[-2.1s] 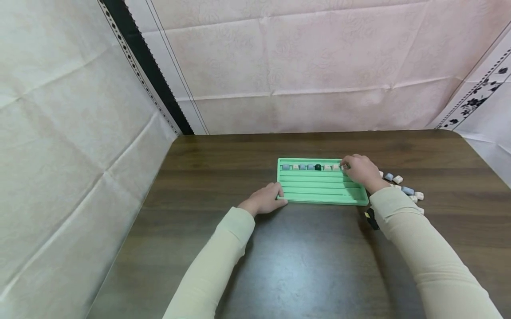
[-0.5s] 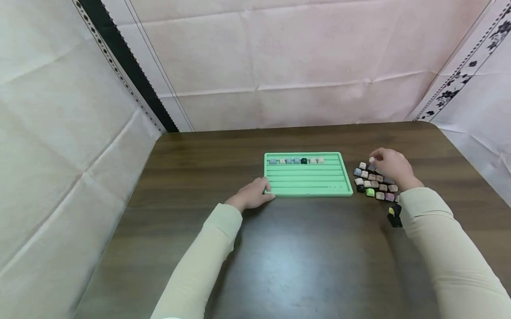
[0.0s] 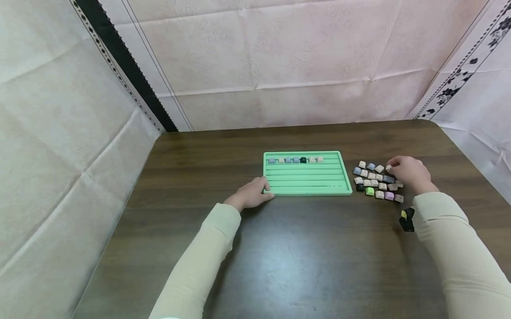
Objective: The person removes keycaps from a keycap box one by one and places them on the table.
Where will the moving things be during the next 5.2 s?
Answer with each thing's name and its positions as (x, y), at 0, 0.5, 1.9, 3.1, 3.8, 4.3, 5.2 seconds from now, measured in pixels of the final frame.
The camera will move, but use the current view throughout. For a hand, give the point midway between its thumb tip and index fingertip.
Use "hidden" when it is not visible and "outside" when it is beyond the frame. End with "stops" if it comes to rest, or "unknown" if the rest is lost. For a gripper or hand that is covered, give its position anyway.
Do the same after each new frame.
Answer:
cream keycap: (320, 159) (320, 159) (320, 159) (320, 160) (337, 152) (366, 155) (397, 172)
right hand: (386, 166) (385, 169) (334, 157) (318, 159) (335, 151) (364, 154) (396, 172)

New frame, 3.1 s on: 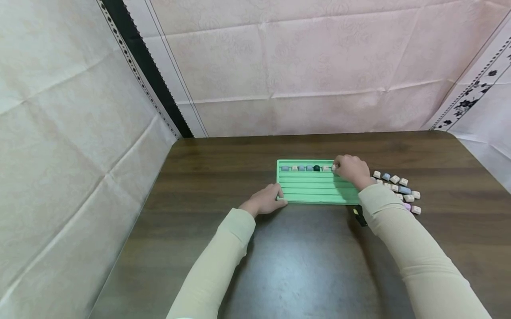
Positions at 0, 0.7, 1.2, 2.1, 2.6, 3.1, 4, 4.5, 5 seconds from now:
cream keycap: (334, 167) (351, 160) (381, 164) (413, 181) stops
right hand: (332, 167) (350, 159) (378, 163) (412, 181) (410, 181) (405, 172) (337, 160) (324, 166) (325, 165)

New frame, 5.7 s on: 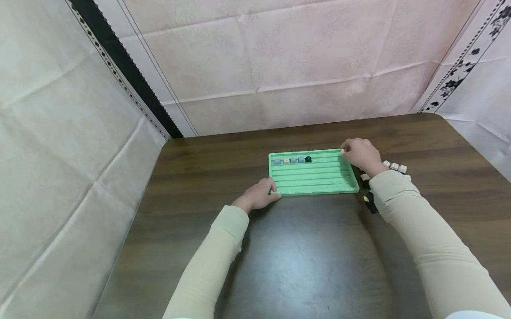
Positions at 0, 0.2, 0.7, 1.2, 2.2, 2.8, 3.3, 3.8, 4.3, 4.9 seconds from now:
cream keycap: (343, 152) (355, 147) (394, 154) (410, 170) hidden (410, 173) stops
black keycap: (308, 159) (308, 159) (308, 159) (308, 159) (308, 159) (308, 159) (308, 159) (307, 160) (307, 159) (321, 149)
right hand: (340, 150) (353, 146) (392, 153) (409, 168) (393, 155) (350, 156) (326, 155) (308, 159) (306, 159) (321, 151)

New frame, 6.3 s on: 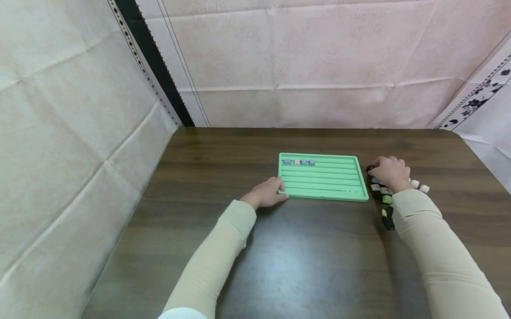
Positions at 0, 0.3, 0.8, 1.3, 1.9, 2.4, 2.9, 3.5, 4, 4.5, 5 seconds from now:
blue keycap: (312, 163) (312, 163) (312, 163) (312, 163) (310, 163) (311, 163) (312, 162) (345, 156) (382, 161) (383, 166) (384, 167)
right hand: (370, 168) (368, 165) (355, 158) (333, 158) (309, 161) (308, 162) (311, 161) (342, 154) (379, 159) (383, 166) (384, 165)

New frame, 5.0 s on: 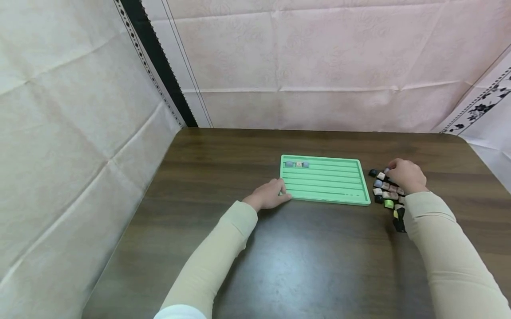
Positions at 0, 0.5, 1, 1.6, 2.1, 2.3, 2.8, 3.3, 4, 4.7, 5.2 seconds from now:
blue keycap: (306, 165) (306, 165) (306, 165) (306, 165) (304, 164) (305, 164) (308, 164) (319, 159) (346, 157) (383, 161) (410, 171)
right hand: (387, 169) (378, 157) (350, 154) (316, 161) (304, 165) (303, 165) (306, 164) (317, 158) (344, 156) (379, 159) (407, 170)

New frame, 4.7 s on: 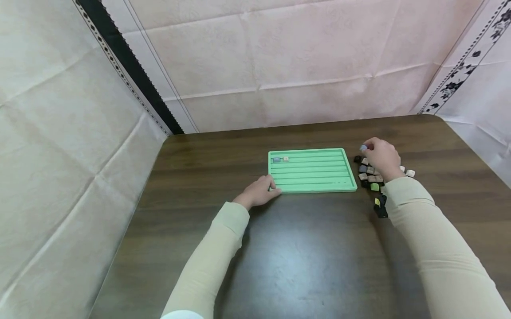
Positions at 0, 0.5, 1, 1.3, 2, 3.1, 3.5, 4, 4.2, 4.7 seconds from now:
blue keycap: (363, 148) (390, 155) (390, 159) (390, 159) hidden (390, 160) stops
right hand: (361, 146) (388, 154) (391, 158) (390, 157) (362, 144) (295, 155) (285, 160) (283, 161) (283, 160) (288, 157)

